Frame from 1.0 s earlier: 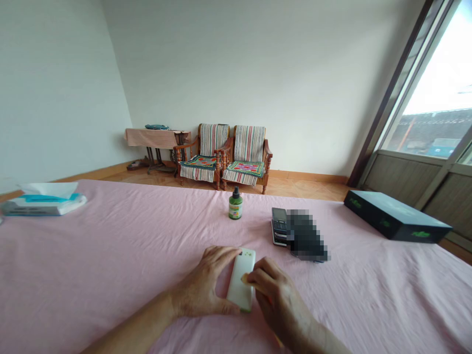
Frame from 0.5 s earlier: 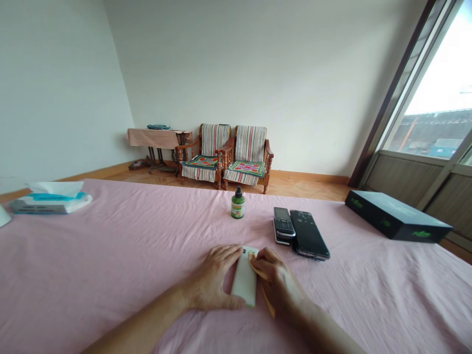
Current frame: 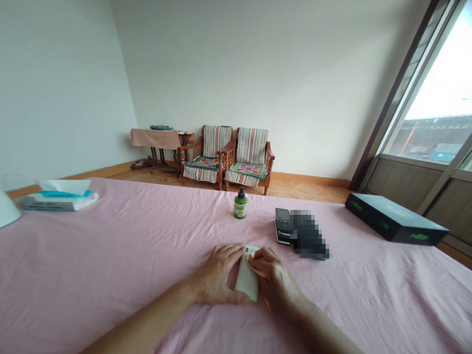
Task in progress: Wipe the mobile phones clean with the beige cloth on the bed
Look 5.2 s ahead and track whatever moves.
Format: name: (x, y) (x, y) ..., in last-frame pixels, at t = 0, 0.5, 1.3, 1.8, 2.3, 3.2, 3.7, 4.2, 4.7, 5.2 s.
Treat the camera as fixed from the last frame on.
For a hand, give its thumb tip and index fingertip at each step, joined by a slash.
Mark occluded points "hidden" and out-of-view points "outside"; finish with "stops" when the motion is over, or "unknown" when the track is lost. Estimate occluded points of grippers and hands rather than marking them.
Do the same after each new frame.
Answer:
white keypad phone: (248, 275) (248, 275) (247, 276) (248, 272) (249, 271) (249, 270) (249, 268) (250, 269) (257, 263) (247, 245)
beige cloth: (254, 266) (253, 258) (249, 251) (252, 255) (256, 252) (249, 250) (275, 278) (287, 264) stops
left hand: (249, 305)/(248, 252) (250, 304)/(249, 252) (250, 305)/(246, 242) (252, 308)/(248, 242) (252, 305)/(248, 244) (246, 307)/(243, 234) (242, 305)/(244, 242) (263, 255)/(259, 234) (256, 280)/(257, 256) (245, 256)/(248, 256)
right hand: (252, 265)/(247, 274) (252, 262)/(247, 270) (248, 249)/(244, 258) (251, 257)/(244, 261) (257, 256)/(247, 256) (250, 248)/(242, 255) (272, 279)/(263, 280) (279, 260)/(278, 268) (279, 263)/(276, 270) (276, 262)/(276, 273)

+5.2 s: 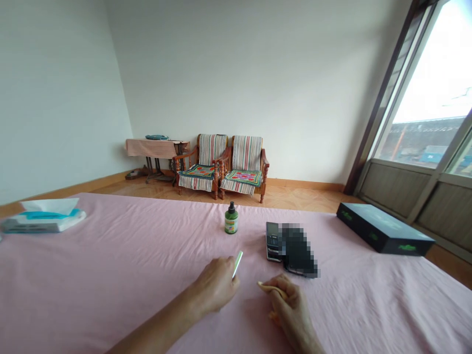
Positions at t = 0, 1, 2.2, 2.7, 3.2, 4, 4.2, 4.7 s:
white keypad phone: (236, 266) hidden (277, 233) (270, 230) (263, 227) (153, 248) (150, 252) (155, 250)
right hand: (263, 285)/(264, 297) (270, 276)/(269, 286) (270, 278)/(268, 290) (271, 277)/(269, 287) (271, 277)/(269, 288) (269, 286)/(267, 293) (269, 283)/(266, 295) (271, 279)/(269, 290)

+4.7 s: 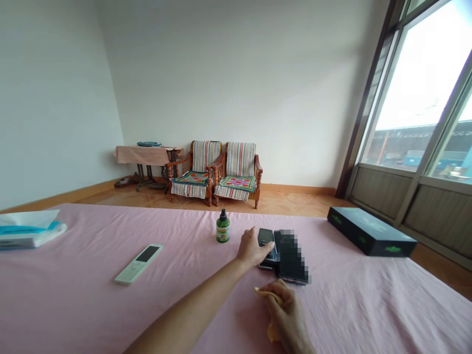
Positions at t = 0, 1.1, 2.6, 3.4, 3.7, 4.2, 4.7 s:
black keypad phone: (267, 244) (150, 250) (179, 258) (179, 258) (178, 257) (173, 259) (173, 259)
left hand: (265, 238)/(261, 230) (156, 253)/(153, 241) (181, 261)/(178, 239) (175, 271)/(178, 244) (174, 270)/(177, 245) (214, 270)/(217, 244) (275, 254)/(269, 237)
right hand: (262, 289)/(260, 301) (260, 298)/(257, 307) (258, 299)/(255, 307) (258, 299)/(257, 310) (258, 299)/(257, 312) (261, 293)/(259, 306) (265, 291)/(260, 296)

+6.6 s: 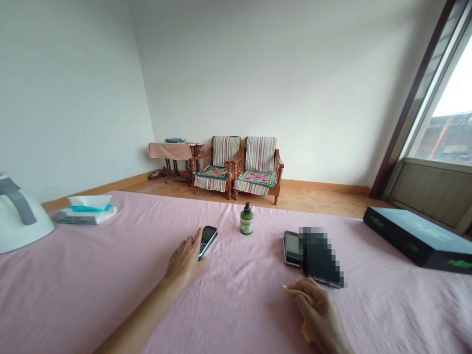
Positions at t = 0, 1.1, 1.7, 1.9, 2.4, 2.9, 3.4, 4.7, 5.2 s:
blue and silver keypad phone: (206, 242) (216, 242) stops
dark rounded phone with large screen: (292, 246) (292, 246) (301, 241) (298, 243) (279, 246) (209, 233) (209, 237) (215, 236) (215, 236)
silver-edged black keypad phone: (292, 264) (292, 264) (292, 264) (292, 264) (292, 264) (292, 264) (292, 264) (275, 257) (254, 245)
left hand: (203, 254)/(201, 229) (272, 271)/(276, 246) (296, 248)/(293, 241) (291, 247)/(288, 238) (275, 258)/(272, 236) (210, 239)/(204, 224) (210, 246)/(204, 228) (268, 270)/(278, 254) (250, 254)/(252, 233)

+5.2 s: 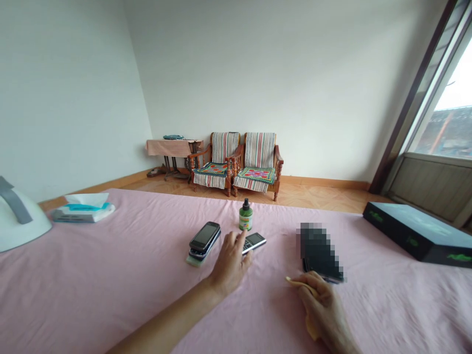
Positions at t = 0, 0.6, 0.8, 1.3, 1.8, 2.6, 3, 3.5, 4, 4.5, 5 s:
silver-edged black keypad phone: (251, 243) (206, 229) (206, 230) (206, 232) (204, 232) stops
left hand: (248, 251)/(250, 230) (208, 234)/(204, 220) (207, 234)/(203, 219) (205, 257)/(188, 227) (202, 256)/(187, 227) (203, 249)/(187, 225) (205, 249)/(184, 224) (205, 249)/(182, 223) (206, 256)/(179, 227) (203, 254)/(180, 225) (254, 274)/(260, 248)

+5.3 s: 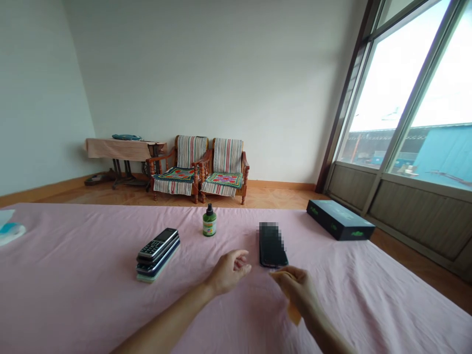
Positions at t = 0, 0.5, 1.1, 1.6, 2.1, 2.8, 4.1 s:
beige cloth: (292, 307) (298, 288) (283, 277) (272, 279) (271, 284) (289, 266) (276, 279)
black smartphone with camera lenses: (272, 244) (271, 244) (237, 261) (181, 279) (183, 274) (175, 266) (175, 266)
plain black smartphone: hidden hidden (272, 245) (272, 245) (272, 245) (272, 245) (203, 271)
left hand: (250, 266)/(249, 253) (268, 254)/(265, 249) (235, 263)/(231, 272) (177, 294)/(172, 286) (189, 317)/(206, 288) (228, 293)/(236, 270) (198, 279)/(189, 295)
right hand: (275, 272)/(273, 278) (287, 258)/(281, 257) (276, 271)/(271, 267) (269, 275)/(265, 272) (264, 279)/(262, 276) (284, 260)/(285, 254) (270, 275)/(269, 269)

